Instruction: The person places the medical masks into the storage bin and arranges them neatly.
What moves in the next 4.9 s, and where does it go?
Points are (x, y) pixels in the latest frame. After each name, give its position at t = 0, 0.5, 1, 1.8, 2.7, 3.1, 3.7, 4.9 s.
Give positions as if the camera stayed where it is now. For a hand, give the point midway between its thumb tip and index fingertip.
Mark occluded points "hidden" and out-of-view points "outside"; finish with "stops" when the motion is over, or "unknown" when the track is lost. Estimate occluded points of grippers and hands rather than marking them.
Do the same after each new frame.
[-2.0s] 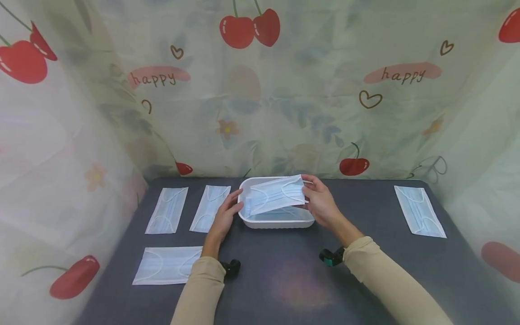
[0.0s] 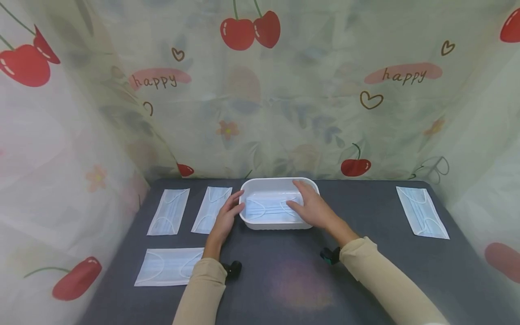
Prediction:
right hand: (290, 190) (296, 193) (311, 192) (341, 196) (379, 201) (392, 205) (413, 213) (422, 222)

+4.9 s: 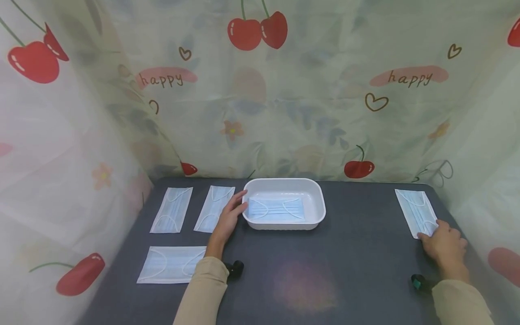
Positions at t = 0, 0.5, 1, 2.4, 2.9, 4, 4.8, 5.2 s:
light blue medical mask: (418, 213) (417, 216) (421, 216) (394, 203) (381, 198) (346, 187) (323, 188) (313, 188)
right hand: (425, 225) (424, 227) (433, 227) (420, 211) (406, 202) (373, 184) (351, 180) (340, 180)

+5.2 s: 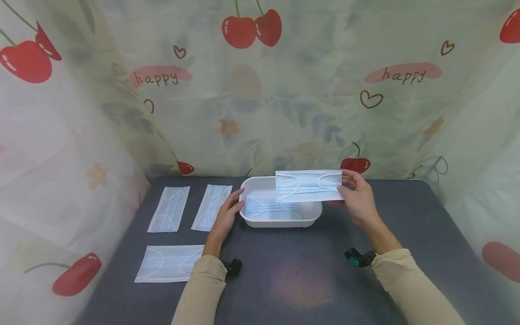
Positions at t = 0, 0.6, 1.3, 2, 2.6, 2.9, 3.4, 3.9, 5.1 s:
light blue medical mask: (309, 186) (292, 188) (277, 196) (271, 200) (271, 203) stops
right hand: (336, 177) (318, 178) (301, 184) (292, 188) (290, 189) (293, 189) (306, 187) (316, 193) (315, 200)

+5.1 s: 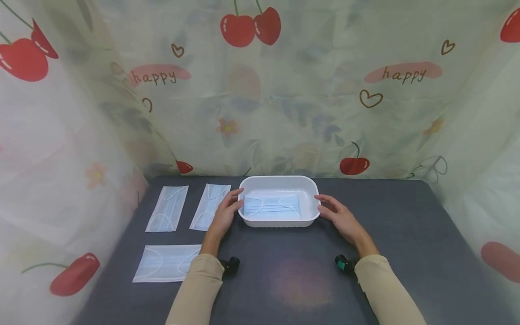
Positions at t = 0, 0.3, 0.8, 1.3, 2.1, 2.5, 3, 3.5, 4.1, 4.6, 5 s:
light blue medical mask: (210, 208) (210, 208) (210, 208) (210, 208) (210, 208) (210, 208) (212, 207) (212, 206) (213, 203) (209, 195) (208, 188)
left hand: (244, 193) (244, 193) (244, 192) (234, 191) (211, 204) (207, 209) (206, 210) (205, 211) (202, 208) (196, 199) (193, 189)

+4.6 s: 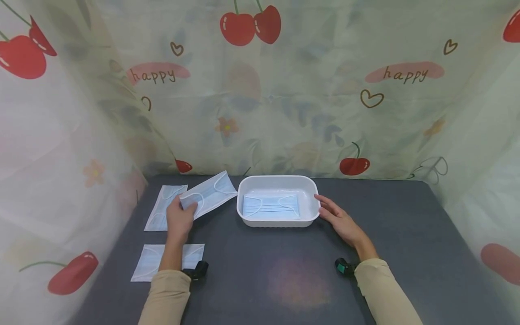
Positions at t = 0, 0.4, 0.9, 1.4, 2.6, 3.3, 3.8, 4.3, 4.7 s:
light blue medical mask: (208, 195) (206, 188) (211, 181) (224, 180) (255, 181) (271, 193) (274, 199) (273, 202) (273, 204)
left hand: (196, 198) (192, 189) (194, 179) (206, 175) (236, 170) (253, 180) (258, 187) (256, 189) (253, 188)

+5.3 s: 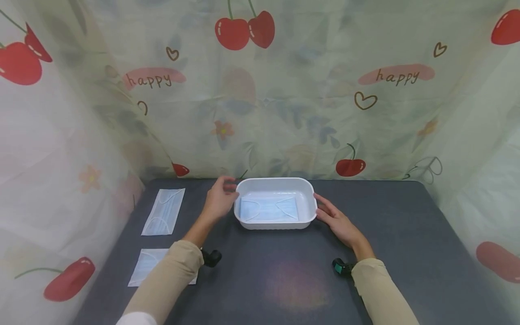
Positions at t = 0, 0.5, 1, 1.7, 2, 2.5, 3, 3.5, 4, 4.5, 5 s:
left hand: (237, 185) (229, 188) (213, 191) (192, 195) (180, 198) (169, 205) (163, 211) (160, 218) (161, 220) (159, 218) (154, 210)

